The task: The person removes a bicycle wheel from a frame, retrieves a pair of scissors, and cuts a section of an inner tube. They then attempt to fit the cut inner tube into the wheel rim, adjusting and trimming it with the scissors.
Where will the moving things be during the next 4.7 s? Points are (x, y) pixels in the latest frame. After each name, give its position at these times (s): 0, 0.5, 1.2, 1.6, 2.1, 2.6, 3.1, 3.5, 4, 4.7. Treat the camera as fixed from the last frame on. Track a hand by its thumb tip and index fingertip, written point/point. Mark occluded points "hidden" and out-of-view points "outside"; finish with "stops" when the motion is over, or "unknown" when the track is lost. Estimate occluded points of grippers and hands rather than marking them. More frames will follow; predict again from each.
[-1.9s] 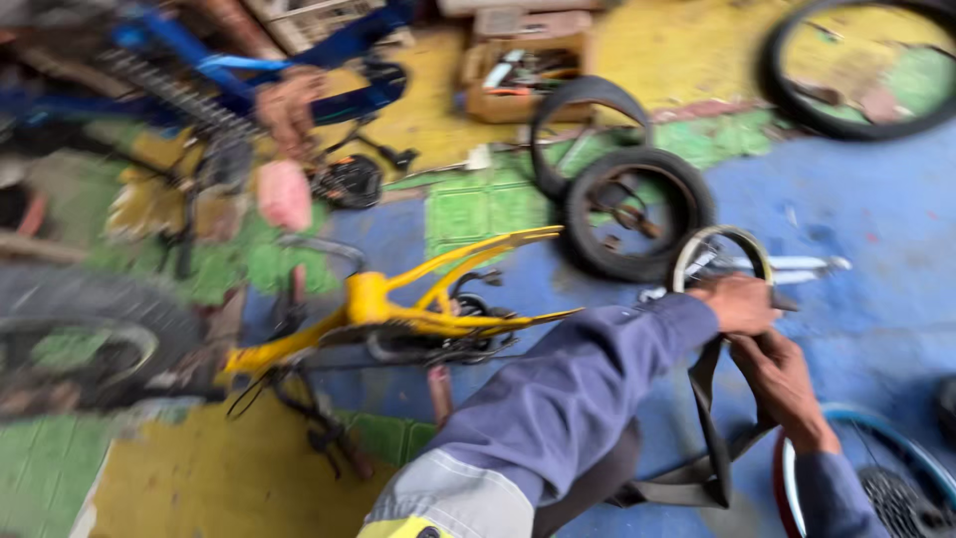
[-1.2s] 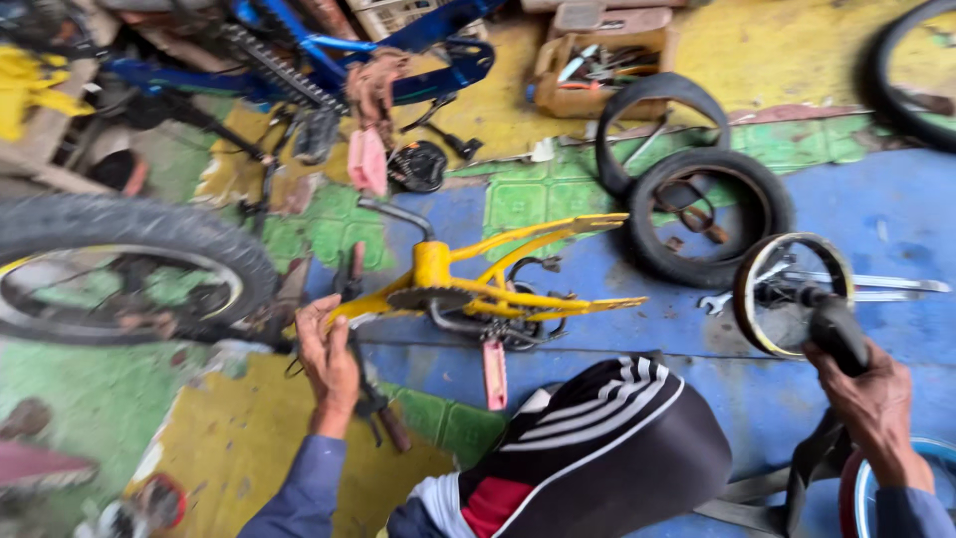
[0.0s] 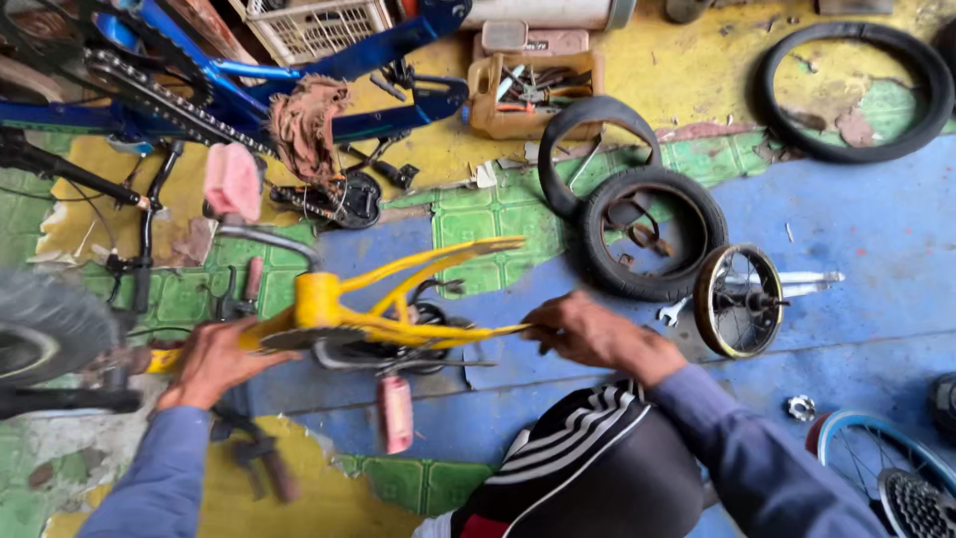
yellow bicycle frame: (332, 311) (293, 337) (368, 293) stops
orange-handled scissors: hidden hidden hidden hidden (569, 128) (564, 130) (559, 84) (626, 123) (836, 338) outside
left hand: (294, 356)/(263, 319) (223, 359)/(210, 329) (539, 113)/(533, 114) (569, 121)/(565, 103) (560, 143)/(543, 119) (564, 134)/(558, 135) (560, 85)/(556, 86) (616, 135)/(603, 129) (808, 331)/(795, 306) outside
right hand: (533, 340)/(528, 333) (627, 295)/(634, 277) (603, 337)/(667, 301) (599, 348)/(657, 318) (599, 352)/(654, 323) (598, 353)/(654, 326) (600, 349)/(659, 321) (605, 340)/(664, 308) (830, 370)/(918, 320) outside

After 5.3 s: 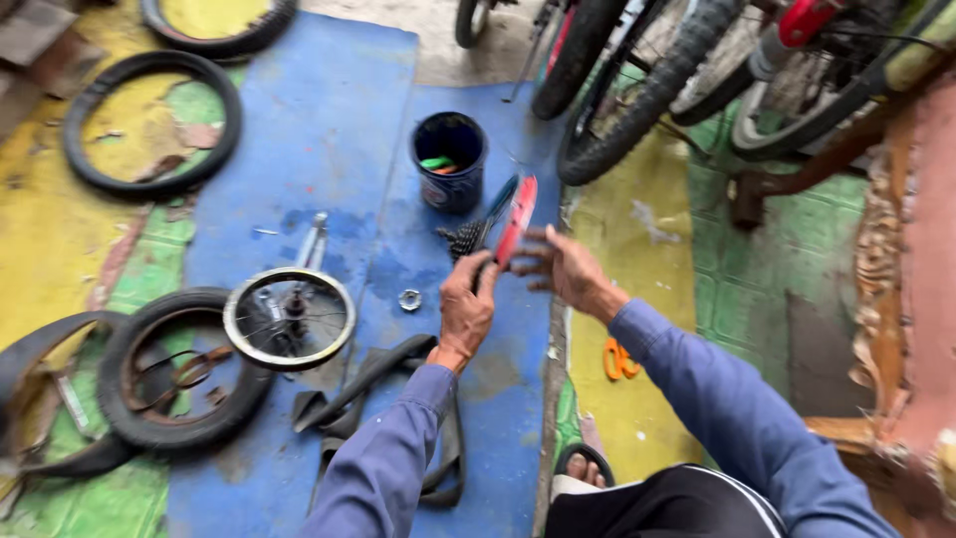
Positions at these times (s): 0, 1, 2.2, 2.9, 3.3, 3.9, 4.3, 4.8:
black rubber inner tube: (373, 411) (373, 411) (373, 411) (518, 379) (567, 313) (566, 250) (538, 255) (612, 222)
blue and red spoked wheel: (505, 227) (488, 249) (460, 279) (404, 302) (390, 301) stops
left hand: (491, 270)/(490, 259) (505, 302)/(501, 277) (444, 248)/(457, 249) (329, 274)/(350, 285) (391, 256)/(343, 258) (553, 276)/(538, 254) (465, 231)/(459, 230) (513, 306)/(506, 301)
right hand: (542, 208)/(508, 224) (491, 256)/(487, 230) (451, 435)/(434, 395) (599, 356)/(603, 350) (595, 270)/(601, 283) (558, 170)/(559, 197) (561, 270)/(567, 245) (710, 156)/(700, 152)

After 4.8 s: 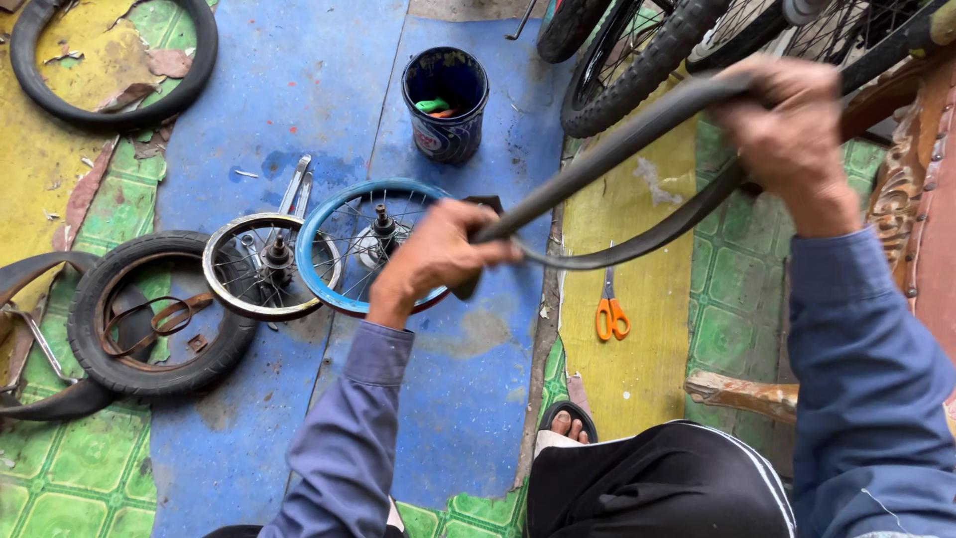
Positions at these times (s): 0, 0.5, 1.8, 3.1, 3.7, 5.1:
black rubber inner tube: (620, 172) (697, 198) (569, 267) (532, 238) (527, 239) (522, 251)
orange-handled scissors: (609, 303) (609, 303) (609, 303) (609, 303) (617, 311) (539, 369)
left hand: (510, 258)/(504, 252) (562, 272)/(577, 271) (494, 208)/(524, 206) (471, 189)/(518, 190) (475, 190)/(527, 198) (535, 279)/(549, 272)
right hand: (726, 105)/(716, 101) outside/(955, 31) (642, 177)/(680, 131) (622, 313)/(639, 299) (618, 330)/(632, 327) (554, 268)/(545, 241)

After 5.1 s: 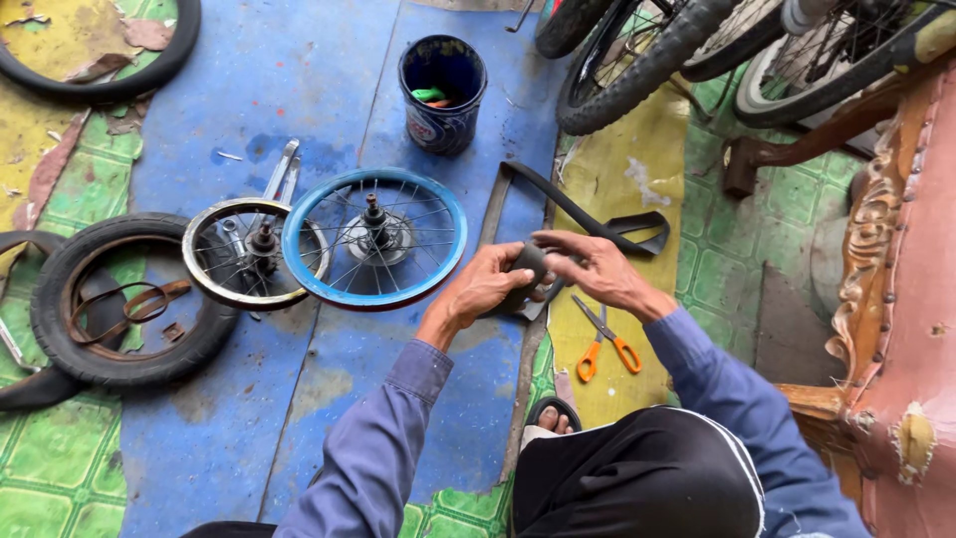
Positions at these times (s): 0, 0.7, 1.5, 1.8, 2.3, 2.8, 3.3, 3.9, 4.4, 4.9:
black rubber inner tube: (545, 247) (543, 249) (456, 258) (414, 276) (397, 282) (396, 285) (403, 262) (431, 237) (429, 213) (462, 189)
left hand: (531, 275)/(545, 269) (544, 262)/(549, 254) (435, 262)/(444, 267) (387, 273)/(393, 280) (365, 285)/(361, 290) (357, 286)/(352, 290) (386, 277)/(376, 272) (390, 253)/(402, 266) (358, 237)/(348, 245) (431, 244)/(435, 233)
right hand: (551, 264)/(541, 237) (562, 238)/(553, 241) (443, 143)/(461, 145) (421, 180)/(432, 181) (419, 186)/(428, 188) (416, 192)/(425, 191) (420, 126)/(422, 138) (462, 106)/(454, 103) (471, 117)/(456, 108) (464, 51)/(461, 52)

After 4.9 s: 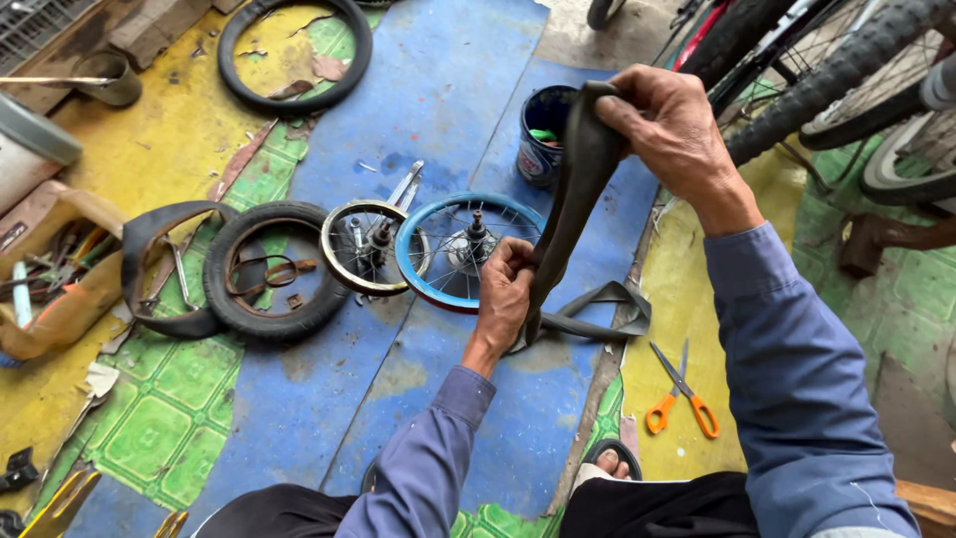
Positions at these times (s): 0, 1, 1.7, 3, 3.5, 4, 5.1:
black rubber inner tube: (571, 217) (541, 279) (502, 289) (470, 294) (470, 291) (543, 295) (602, 311)
left hand: (530, 264)/(536, 254) (523, 284)/(519, 283) (484, 289)/(487, 303) (430, 301)/(435, 314) (431, 300)/(435, 311) (532, 347)/(531, 336) (613, 294)/(623, 283)
right hand: (598, 98)/(595, 99) (563, 185)/(570, 201) (514, 203)/(522, 212) (499, 205)/(506, 205) (502, 203)/(507, 205) (544, 184)/(540, 189) (632, 285)/(626, 261)

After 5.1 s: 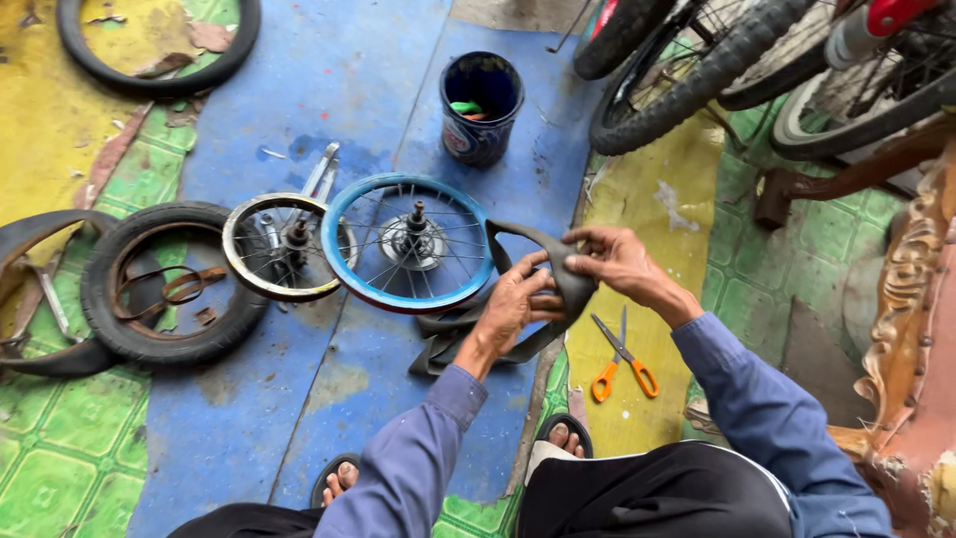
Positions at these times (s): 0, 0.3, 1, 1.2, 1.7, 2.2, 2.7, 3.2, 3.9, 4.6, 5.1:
black rubber inner tube: (538, 291) (554, 285) (577, 289) (582, 289) (533, 283) (535, 282) (522, 285) (519, 284) (514, 281) (515, 284) (526, 281)
orange-handled scissors: (621, 359) (621, 359) (621, 359) (621, 359) (621, 359) (621, 359) (619, 353) (629, 357) (610, 344) (569, 353) (568, 344)
left hand: (547, 274)/(557, 261) (560, 288)/(579, 284) (578, 299)/(580, 298) (581, 300)/(582, 300) (534, 266)/(535, 262) (534, 279)/(533, 275) (526, 282)/(523, 273) (526, 286)/(519, 268) (519, 282)/(513, 259) (520, 285)/(514, 262) (527, 299)/(521, 267)
right hand: (565, 263)/(558, 238) (596, 223)/(583, 200) (620, 194)/(614, 181) (621, 192)/(616, 180) (572, 269)/(558, 268) (574, 284)/(577, 275) (595, 377)/(633, 363) (625, 386)/(650, 374) (603, 362)/(601, 365) (581, 379)/(565, 380) (572, 367)/(550, 367)

